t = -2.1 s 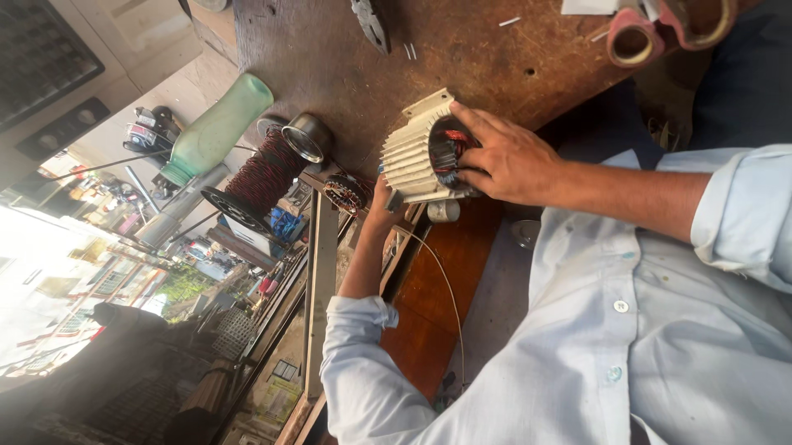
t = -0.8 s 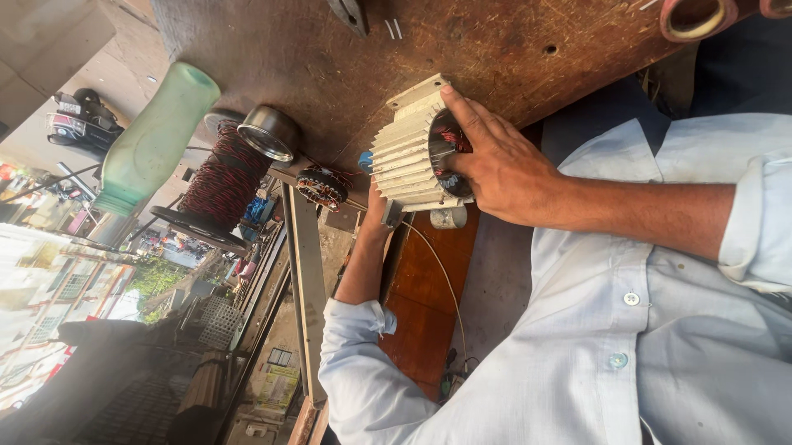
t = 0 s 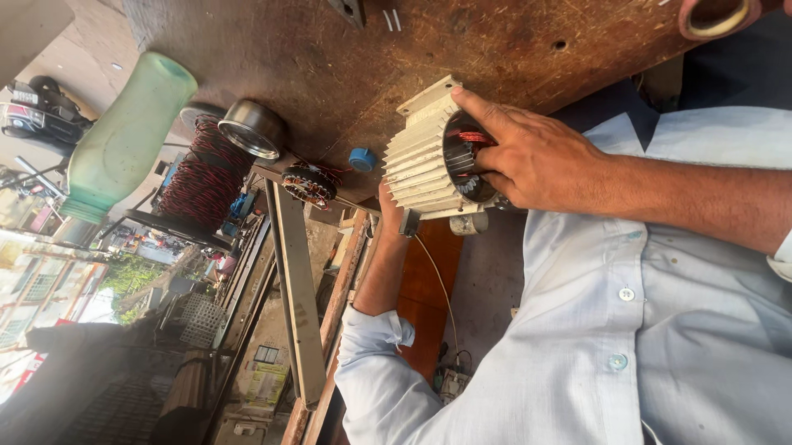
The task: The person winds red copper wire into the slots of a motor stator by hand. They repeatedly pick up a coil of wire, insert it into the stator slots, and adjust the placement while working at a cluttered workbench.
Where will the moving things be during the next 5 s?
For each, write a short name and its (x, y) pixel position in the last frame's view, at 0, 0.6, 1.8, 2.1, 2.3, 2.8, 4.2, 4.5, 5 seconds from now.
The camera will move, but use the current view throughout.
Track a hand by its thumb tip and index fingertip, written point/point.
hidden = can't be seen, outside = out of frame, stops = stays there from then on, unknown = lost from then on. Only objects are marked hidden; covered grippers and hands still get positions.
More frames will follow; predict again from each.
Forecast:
finned cream motor stator housing: (436, 157) (439, 153) (437, 146) (436, 144) (439, 146) (437, 140) (491, 161) stops
small white insulation paper piece: hidden hidden hidden hidden hidden hidden (596, 251) (570, 277) (583, 251)
left hand: (408, 172)/(416, 156) (458, 214)/(446, 183) (459, 192)/(441, 176) (461, 192)/(443, 176) (467, 194)/(449, 175) (450, 185)/(436, 165) (586, 261)/(568, 232) (565, 267)/(563, 240) (464, 276)/(458, 274)
right hand: (485, 184)/(485, 168) (486, 176)/(481, 161) (494, 160)/(495, 149) (493, 172)/(491, 163) (490, 173)/(492, 158) (509, 178)/(489, 164) (614, 251)/(606, 238) (583, 318)/(584, 303) (589, 253)/(594, 250)

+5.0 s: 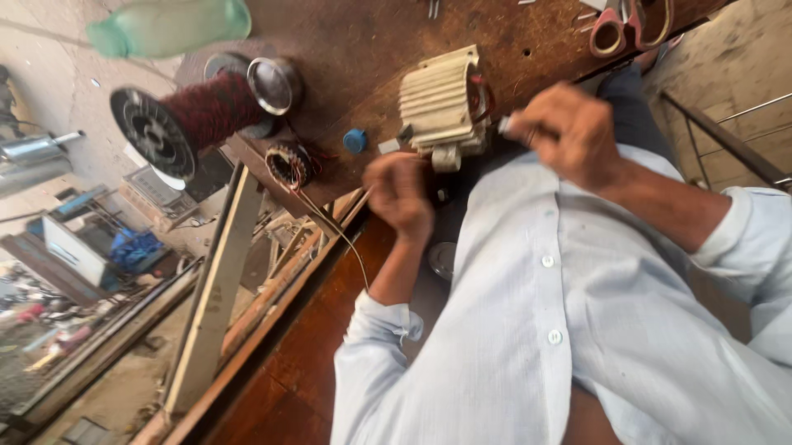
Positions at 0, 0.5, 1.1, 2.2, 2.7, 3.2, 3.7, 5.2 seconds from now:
finned cream motor stator housing: (443, 104) (412, 106) (421, 102) (422, 125) (422, 115) (423, 119) (440, 157) (416, 116)
small white insulation paper piece: (505, 125) hidden hidden (461, 117) hidden hidden hidden hidden
left hand: (411, 162)/(406, 157) (411, 161)/(413, 139) (412, 170)/(417, 148) (416, 179)/(423, 147) (417, 185)/(413, 160) (420, 170)/(405, 143) (502, 198)/(494, 178) (437, 160)/(437, 142)
right hand: (509, 130)/(512, 121) (480, 105)/(475, 103) (476, 112)/(486, 120) (469, 119)/(472, 115) (485, 143)/(467, 127) (464, 165)/(472, 121) (407, 139)/(403, 124) (458, 143)/(441, 134)

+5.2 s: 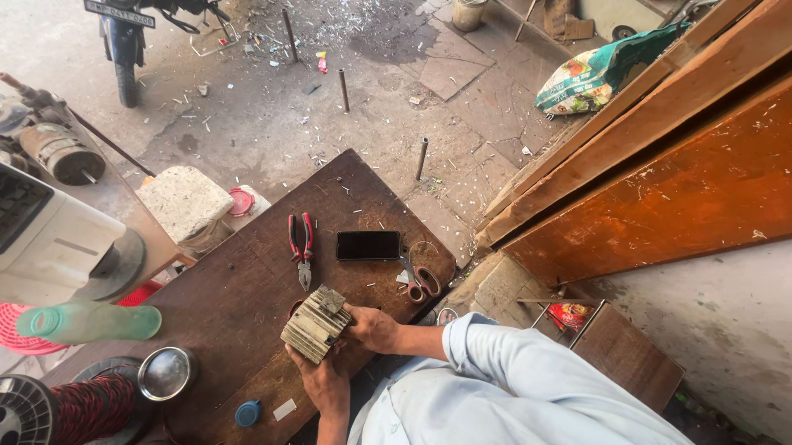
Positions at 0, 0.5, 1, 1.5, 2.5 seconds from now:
finned cream motor stator housing: (316, 325) (311, 323) (340, 318) (336, 320) (325, 325)
left hand: (333, 354)/(332, 336) (329, 353)/(313, 346) (346, 348)/(304, 344) (346, 342)/(307, 344) (308, 311)/(302, 302)
right hand: (347, 335)/(335, 328) (352, 332)/(344, 312) (364, 326)/(355, 305) (359, 324)/(356, 305) (358, 341)/(349, 316)

